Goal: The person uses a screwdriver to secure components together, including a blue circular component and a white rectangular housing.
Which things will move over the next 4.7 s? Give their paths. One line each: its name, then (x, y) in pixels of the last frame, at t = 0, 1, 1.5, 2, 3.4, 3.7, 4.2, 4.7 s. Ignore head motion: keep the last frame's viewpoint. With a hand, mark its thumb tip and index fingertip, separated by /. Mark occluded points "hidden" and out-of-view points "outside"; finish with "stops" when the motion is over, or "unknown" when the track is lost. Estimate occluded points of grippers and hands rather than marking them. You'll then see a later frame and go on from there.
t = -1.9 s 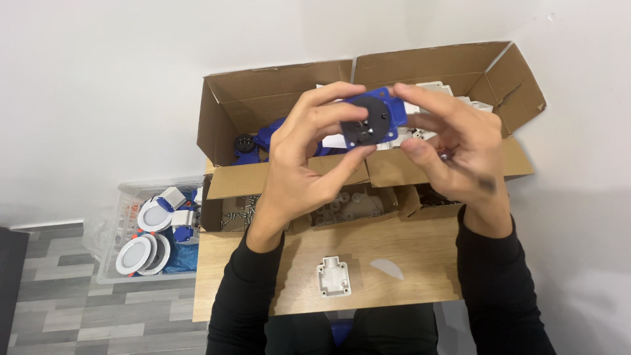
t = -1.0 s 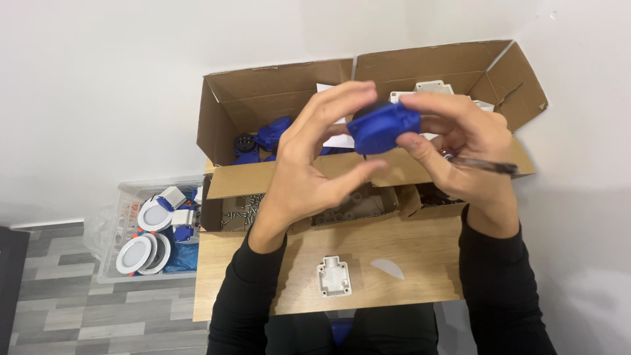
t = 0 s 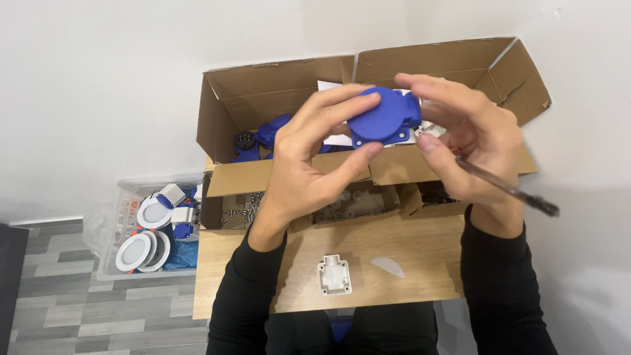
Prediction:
white rectangular housing: (334, 275) (334, 275) (334, 275) (334, 275) (323, 285) (326, 278) (374, 198) (476, 212)
orange-handled screwdriver: (478, 173) (481, 156) (477, 155) (457, 145) (354, 281) (354, 268) (426, 228) (451, 243)
left hand: (378, 145)/(376, 101) (379, 151)/(367, 88) (388, 158)/(371, 92) (377, 134)/(379, 111) (258, 103)/(254, 83) (267, 115)/(263, 97) (368, 226)/(373, 130) (385, 235)/(403, 137)
right hand: (422, 129)/(417, 91) (413, 122)/(413, 105) (403, 128)/(409, 101) (400, 128)/(404, 85) (325, 314)/(320, 267) (342, 295)/(332, 266) (381, 218)/(377, 170) (377, 233)/(425, 171)

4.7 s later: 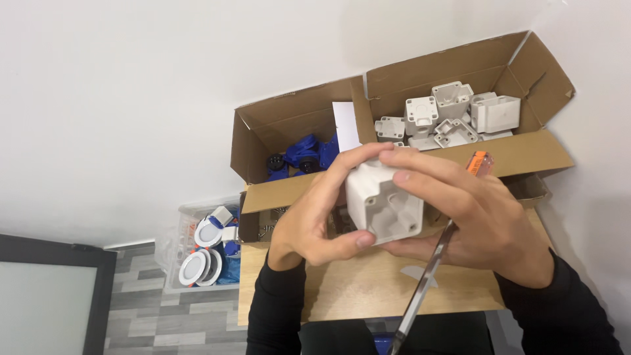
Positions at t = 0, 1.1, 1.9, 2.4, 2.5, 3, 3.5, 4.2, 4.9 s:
white rectangular housing: (385, 202) (300, 268) (332, 270) (328, 267) (326, 267) (323, 267) (317, 268) stops
orange-handled screwdriver: (444, 242) (434, 280) (418, 246) stops
small white semicircular sheet: (420, 275) (420, 275) (406, 269) (410, 313) (420, 313) (361, 280) stops
left hand: (371, 234)/(385, 147) (330, 299)/(324, 242) (369, 300)/(342, 269) (366, 295)/(339, 270) (367, 294)/(338, 269) (361, 286)/(335, 276) (352, 279)/(335, 275) (345, 277)/(334, 276) (347, 278)/(335, 276)
right hand: (373, 235)/(402, 175) (416, 289)/(406, 287) (403, 271)/(399, 256) (411, 312)/(408, 303) (420, 305)/(416, 305) (356, 281)/(352, 273) (352, 275)/(348, 274) stops

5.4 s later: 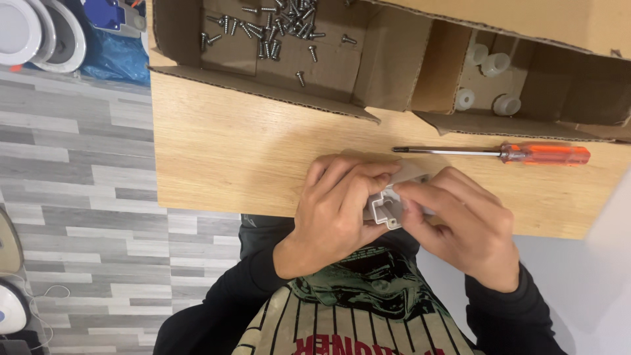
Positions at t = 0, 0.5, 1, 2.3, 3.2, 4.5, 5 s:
left hand: (409, 198)/(380, 186) (409, 203)/(384, 182) (407, 203)/(385, 182) (416, 213)/(391, 181) stops
right hand: (411, 189)/(402, 192) (419, 189)/(405, 187) (419, 193)/(404, 184) (420, 194)/(405, 188) (422, 194)/(407, 187) (425, 194)/(415, 189) (422, 198)/(413, 195)

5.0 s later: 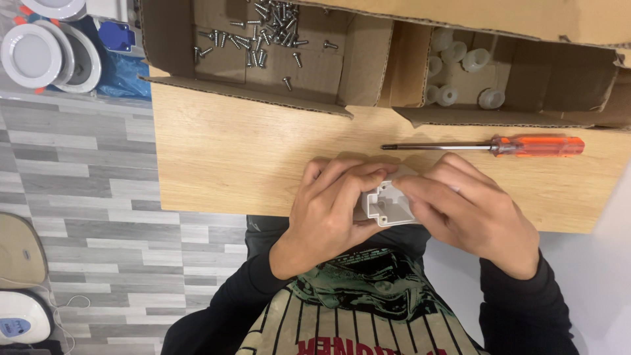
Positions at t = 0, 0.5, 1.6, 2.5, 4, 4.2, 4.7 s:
left hand: (403, 204)/(377, 179) (406, 204)/(376, 179) (406, 203)/(377, 181) (409, 214)/(377, 183) (412, 214)/(377, 182) stops
right hand: (410, 192)/(401, 189) (410, 203)/(403, 192) (395, 222)/(392, 215) (397, 219)/(391, 213) (397, 215)/(393, 213) (400, 220)/(395, 214) (407, 219)/(400, 211)

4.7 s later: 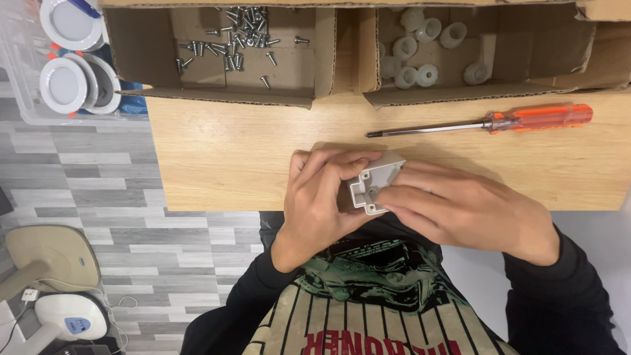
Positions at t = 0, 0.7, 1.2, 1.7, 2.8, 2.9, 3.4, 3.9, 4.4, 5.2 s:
white rectangular housing: (376, 182) (376, 182) (376, 182) (376, 181) (376, 187) (377, 186) (379, 188) (372, 184) (366, 199) (373, 196)
small white semicircular sheet: hidden hidden hidden hidden (459, 181) (461, 178) (436, 170) (466, 165) (443, 167) hidden
left hand: (397, 199)/(358, 172) (397, 200)/(357, 172) (397, 198)/(358, 172) (396, 197)/(358, 172) (411, 220)/(357, 160) (414, 234)/(364, 153) (382, 217)/(382, 151) (390, 223)/(352, 147) (386, 226)/(347, 185) (385, 199)/(383, 169)
right hand: (391, 206)/(382, 198) (391, 208)/(381, 199) (389, 210)/(379, 200) (389, 209)/(378, 200) (439, 180)/(436, 171) (446, 176)/(442, 166) (422, 167)/(419, 157) (452, 162)/(453, 151) (428, 167)/(434, 152) (401, 205)/(393, 203)

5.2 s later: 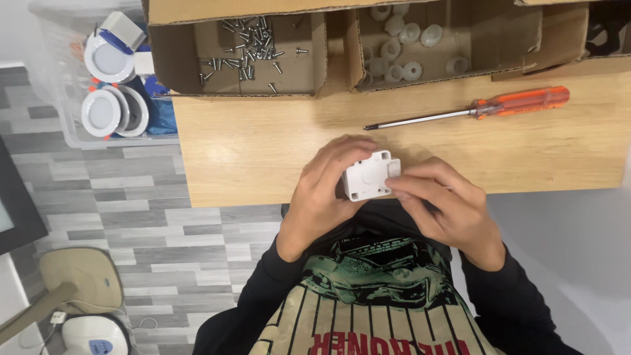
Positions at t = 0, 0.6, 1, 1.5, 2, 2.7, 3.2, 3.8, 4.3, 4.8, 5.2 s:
small white semicircular sheet: hidden hidden (400, 192) (403, 191) (405, 184) (409, 174) (401, 157) (401, 161) (401, 162) (400, 162) (393, 166)
left hand: (383, 182)/(375, 149) (379, 179)/(371, 150) (382, 187)/(372, 150) (389, 190)/(375, 151) (389, 181)/(375, 146) (381, 185)/(372, 144) (377, 185)/(367, 142) (379, 186)/(367, 145) (381, 185)/(366, 145) (382, 185)/(367, 144) (379, 185)/(361, 142)
right hand: (396, 182)/(388, 180) (384, 186)/(369, 187) (386, 188)/(373, 192) (386, 188)/(375, 193) (383, 186)/(374, 189) (391, 177)/(382, 180) (378, 152)/(370, 150) (380, 155)/(376, 159) (381, 155)/(377, 162) (381, 156)/(376, 159) (368, 156)/(363, 158)

